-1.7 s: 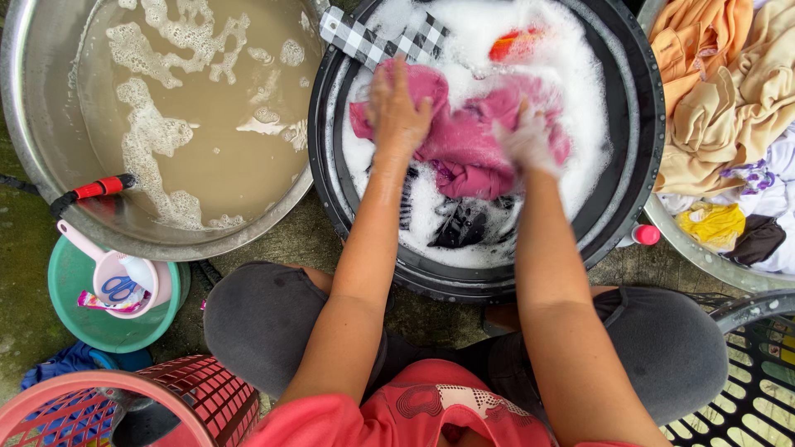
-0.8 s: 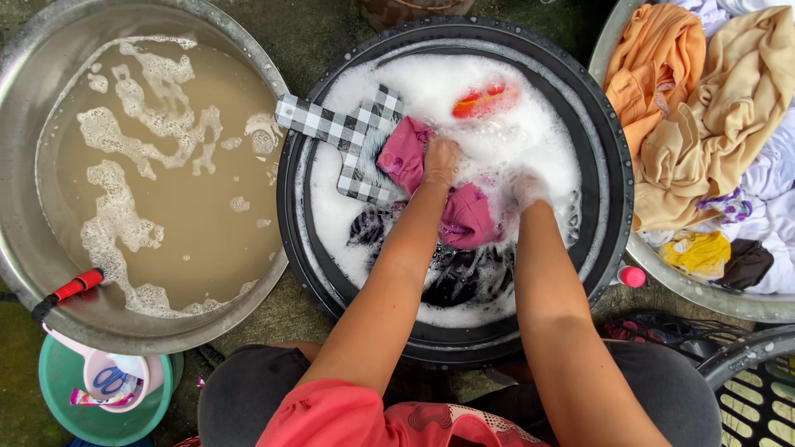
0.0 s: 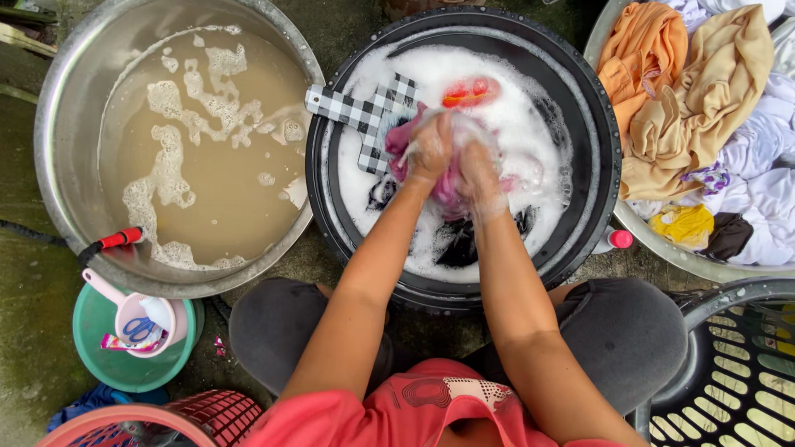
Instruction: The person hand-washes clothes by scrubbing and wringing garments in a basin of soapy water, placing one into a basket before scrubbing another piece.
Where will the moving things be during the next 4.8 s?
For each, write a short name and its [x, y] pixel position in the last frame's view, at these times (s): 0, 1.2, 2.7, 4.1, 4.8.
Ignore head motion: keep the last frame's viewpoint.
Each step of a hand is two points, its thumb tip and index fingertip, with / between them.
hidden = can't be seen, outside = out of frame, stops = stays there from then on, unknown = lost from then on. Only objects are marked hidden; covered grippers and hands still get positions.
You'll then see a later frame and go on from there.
pink garment: [445, 159] [456, 188] [532, 137] [459, 138] [463, 137]
left hand: [447, 116]/[452, 122] [477, 122]/[481, 111] [466, 109]/[465, 92] [532, 168]/[511, 143] [443, 90]/[421, 81]
right hand: [456, 123]/[451, 133] [501, 110]/[475, 99] [647, 44]/[648, 20] [493, 85]/[486, 84] [517, 60]/[508, 65]

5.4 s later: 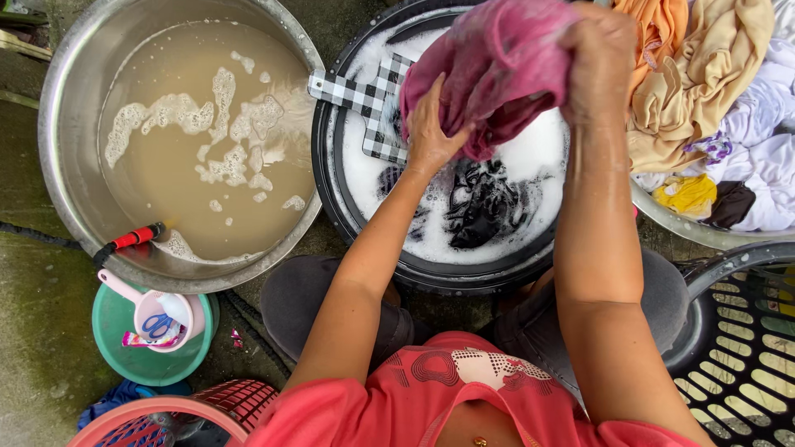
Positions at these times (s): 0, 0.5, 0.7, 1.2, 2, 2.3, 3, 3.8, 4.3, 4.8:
pink garment: [497, 72] [465, 132] [460, 125] [477, 88] [453, 132] [463, 134] [473, 160] [476, 142] [464, 124] [482, 108]
left hand: [476, 126]/[442, 78] [516, 129]/[504, 102] [445, 76]/[440, 61] [461, 79]/[437, 36] [444, 78]/[436, 76] [490, 104]/[475, 88] [479, 192]/[479, 155] [462, 106]/[447, 99] [472, 113]/[462, 102] [451, 84]/[416, 48]
right hand: [570, 42]/[562, 49] [479, 80]/[474, 92] [495, 74]/[495, 94] [458, 98]/[457, 88] [457, 98]/[442, 108] [494, 68]/[476, 80] [487, 172]/[496, 173] [472, 97]/[459, 107] [465, 69]/[451, 83] [550, 79]/[511, 84]

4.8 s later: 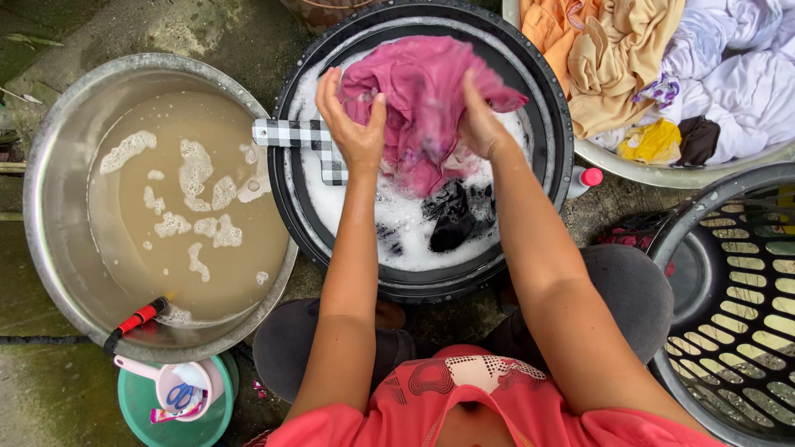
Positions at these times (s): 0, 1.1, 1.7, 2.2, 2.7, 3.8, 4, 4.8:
pink garment: [420, 106] [407, 133] [414, 142] [401, 113] [419, 129] [422, 99] [400, 114] [412, 144]
left hand: [381, 92]/[337, 68] [462, 151]/[437, 143] [423, 125]/[399, 127] [414, 140]/[369, 114] [472, 144]/[461, 143] [352, 117]/[318, 102] [388, 103]/[351, 78] [401, 110]/[375, 110]
right hand: [474, 60]/[446, 71] [403, 105]/[389, 108] [412, 87]/[397, 101] [489, 52]/[418, 98] [453, 74]/[415, 101] [480, 34]/[445, 60] [453, 61]/[419, 104] [408, 98]/[391, 119]

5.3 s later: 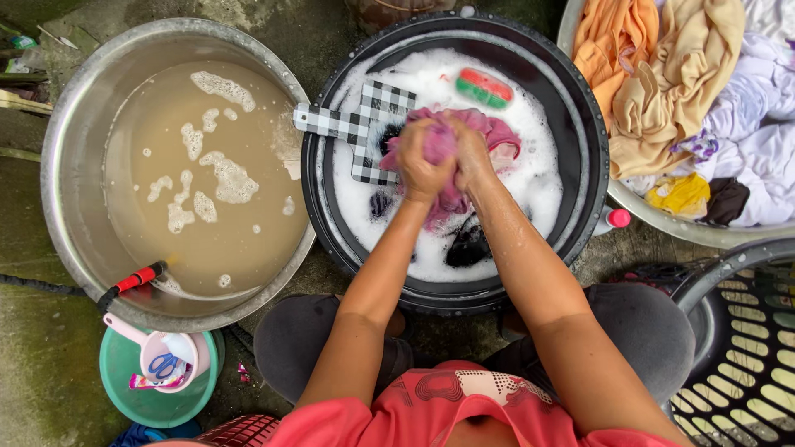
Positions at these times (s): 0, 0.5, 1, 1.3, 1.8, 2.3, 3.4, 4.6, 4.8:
pink garment: [450, 155] [449, 108] [465, 132] [443, 136] [461, 131] [469, 132] [460, 166] [466, 167] [472, 123]
left hand: [453, 146]/[438, 128] [445, 119]/[402, 93] [494, 169]/[491, 162] [430, 121]/[430, 108] [409, 94]/[411, 90] [435, 146]/[433, 129] [494, 170]/[482, 151] [468, 144]/[455, 137] [399, 99]/[377, 95]
right hand: [450, 114]/[447, 120] [507, 65]/[462, 61] [536, 75]/[512, 68] [462, 105]/[448, 104] [455, 136]/[440, 133] [449, 147]/[445, 148] [456, 141]/[449, 142] [466, 124]/[458, 127] [515, 84]/[504, 87]

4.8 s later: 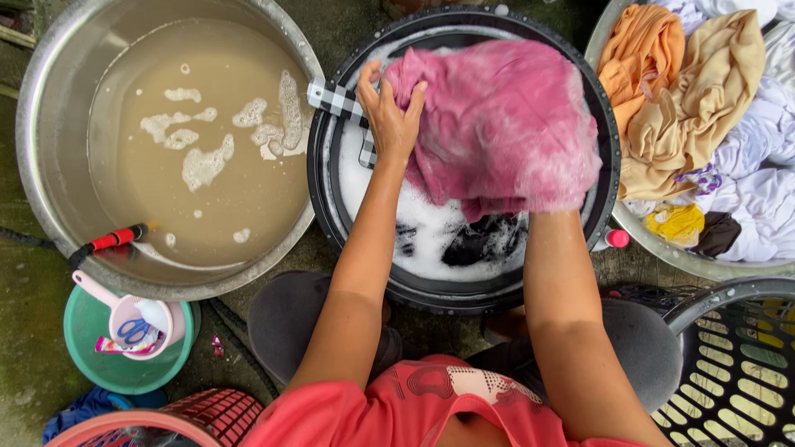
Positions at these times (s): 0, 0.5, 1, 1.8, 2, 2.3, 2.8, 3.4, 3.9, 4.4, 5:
pink garment: [497, 124] [554, 122] [487, 163] [487, 165] [479, 160] [495, 161] [497, 156] [495, 169] [488, 167] [482, 164] [494, 131]
left hand: [425, 88]/[402, 79] [451, 138]/[430, 112] [475, 123]/[464, 113] [480, 130]/[472, 132] [465, 129]/[455, 128] [453, 104]/[440, 108] [439, 131]/[417, 97] [511, 171]/[500, 130] [450, 96]/[441, 99] [462, 111]/[452, 122] [430, 89]/[399, 61]
right hand: [550, 92]/[537, 93] [525, 108]/[514, 110] [489, 126]/[482, 131] [475, 127]/[469, 133] [461, 126]/[456, 133] [504, 118]/[497, 126] [518, 108]/[510, 117] [480, 129]/[473, 138] [463, 136]/[458, 146] [469, 143]/[467, 135] [530, 97]/[520, 93]

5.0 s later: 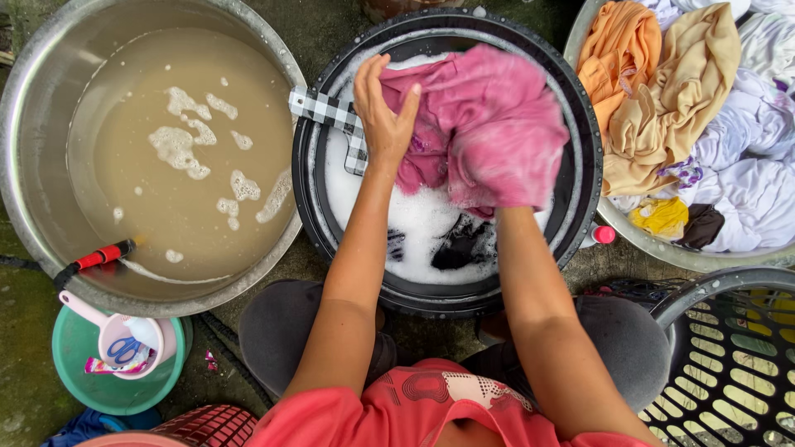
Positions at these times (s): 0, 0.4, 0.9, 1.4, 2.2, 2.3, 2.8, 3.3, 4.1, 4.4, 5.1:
pink garment: [482, 127] [532, 117] [482, 154] [463, 157] [477, 155] [474, 150] [458, 189] [461, 165] [490, 156] [474, 163] [474, 190]
left hand: [417, 87]/[384, 60] [441, 134]/[418, 108] [459, 114]/[453, 120] [451, 121]/[447, 109] [459, 131]/[458, 132] [409, 110]/[410, 121] [460, 128]/[457, 102] [528, 185]/[530, 168] [484, 166]/[478, 136] [536, 180]/[522, 159] [429, 176]/[429, 171]
right hand: [517, 92]/[507, 88] [525, 103]/[513, 98] [459, 118]/[451, 119] [454, 154]/[462, 142] [467, 136]/[444, 141] [440, 142]/[426, 153] [458, 130]/[459, 145] [548, 81]/[514, 75] [517, 113]/[522, 88] [521, 114]/[513, 104] [476, 178]/[482, 163]

